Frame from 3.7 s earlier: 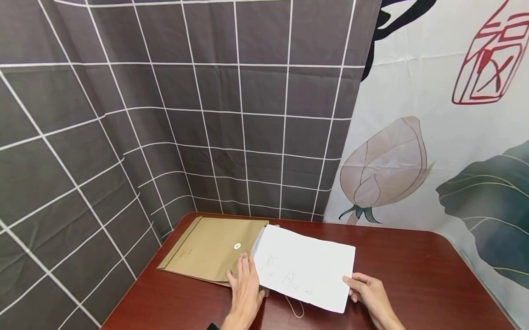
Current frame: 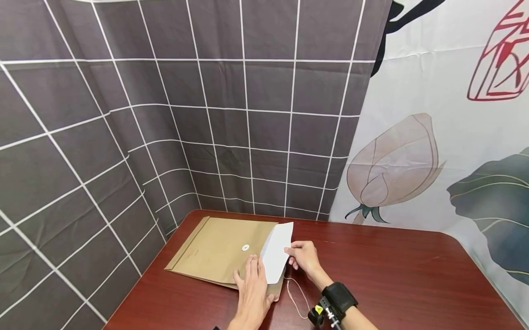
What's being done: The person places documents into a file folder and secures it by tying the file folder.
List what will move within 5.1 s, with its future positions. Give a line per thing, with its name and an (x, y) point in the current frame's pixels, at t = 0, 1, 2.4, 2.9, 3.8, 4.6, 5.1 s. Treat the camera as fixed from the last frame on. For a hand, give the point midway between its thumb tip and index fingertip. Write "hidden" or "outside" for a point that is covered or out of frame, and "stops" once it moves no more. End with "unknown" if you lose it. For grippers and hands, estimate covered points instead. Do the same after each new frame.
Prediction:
brown paper file folder with string tie: (225, 250) (232, 253) (234, 253) (235, 253) (235, 256) (237, 259) (240, 259)
white paper documents: (276, 252) (276, 248) (278, 241) (278, 241) (281, 252) hidden hidden
left hand: (271, 278) (278, 279) (281, 280) (281, 280) (281, 279) (278, 263) (252, 235)
right hand: (288, 250) (280, 251) (275, 255) (275, 256) (289, 260) (301, 276) (292, 309)

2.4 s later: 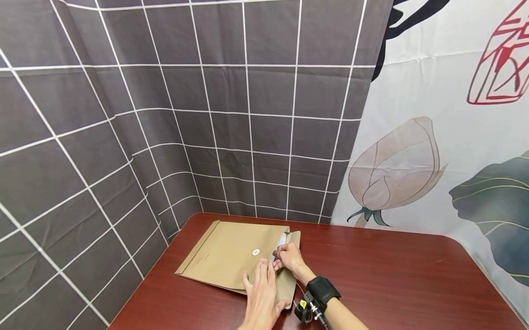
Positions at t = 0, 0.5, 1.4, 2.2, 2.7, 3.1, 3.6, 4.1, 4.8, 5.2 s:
brown paper file folder with string tie: (236, 256) (237, 255) (237, 259) (240, 262) (242, 261) (242, 261) (244, 262) (244, 263) (252, 252) (257, 244)
white paper documents: (280, 244) (280, 244) (283, 255) hidden hidden hidden hidden hidden hidden hidden
left hand: (283, 283) (284, 282) (284, 282) (280, 265) (254, 238) (254, 235) (258, 238) (257, 241) (259, 222) (261, 211)
right hand: (277, 258) (277, 259) (291, 263) (303, 279) (295, 312) (292, 312) (292, 312) (296, 306) (312, 285) (320, 271)

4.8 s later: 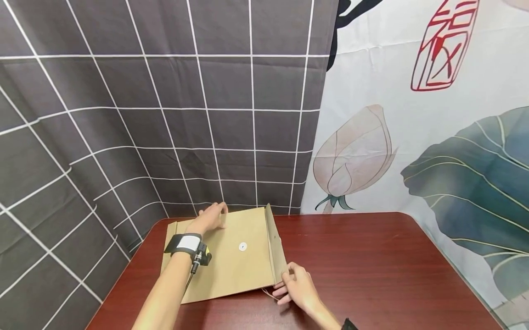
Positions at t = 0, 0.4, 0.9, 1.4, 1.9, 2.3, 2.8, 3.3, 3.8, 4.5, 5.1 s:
brown paper file folder with string tie: (222, 254) (227, 245) (234, 232) (243, 217) (252, 204) (259, 196) (264, 195) (281, 206) (293, 219) (297, 225) (293, 222)
left hand: (229, 222) (229, 211) (232, 196) (233, 183) (233, 177) (234, 176) (236, 176) (252, 184) (262, 190) (257, 167) (261, 167)
right hand: (285, 278) (292, 263) (301, 248) (311, 225) (319, 209) (329, 197) (332, 182) (346, 172) (353, 168) (350, 177) (347, 177)

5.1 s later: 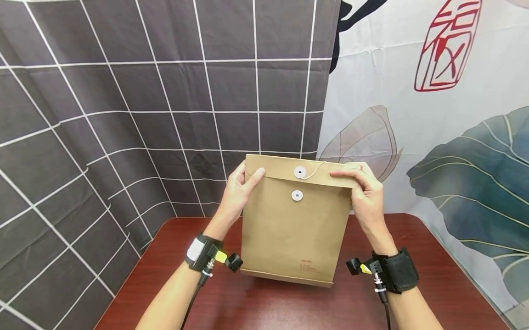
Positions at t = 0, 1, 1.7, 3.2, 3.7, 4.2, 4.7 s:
brown paper file folder with string tie: (295, 219) (279, 201) (281, 200) (277, 229) (273, 246) (271, 260) (271, 268)
left hand: (266, 167) (268, 163) (261, 176) (224, 225) (224, 237) (227, 249) (229, 257)
right hand: (348, 176) (321, 167) (324, 182) (335, 216) (331, 239) (328, 255) (325, 265)

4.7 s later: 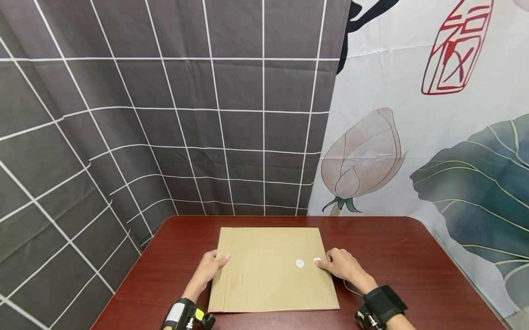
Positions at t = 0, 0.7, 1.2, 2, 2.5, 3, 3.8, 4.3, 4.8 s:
left hand: (231, 256) (226, 260) (255, 265) (276, 288) stops
right hand: (327, 267) (324, 268) (323, 272) (315, 282) (305, 280) unknown

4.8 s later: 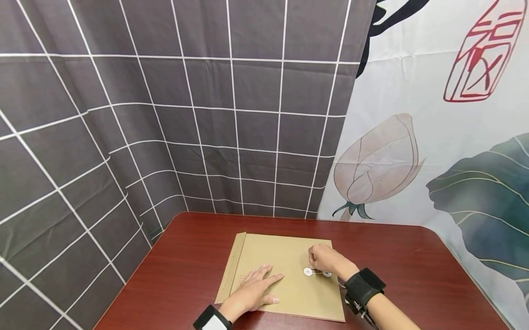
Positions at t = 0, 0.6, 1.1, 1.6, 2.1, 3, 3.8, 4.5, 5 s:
right hand: (316, 265) (317, 271) (315, 278) (311, 284) (307, 279) (306, 267) (317, 265) (316, 268) (318, 274)

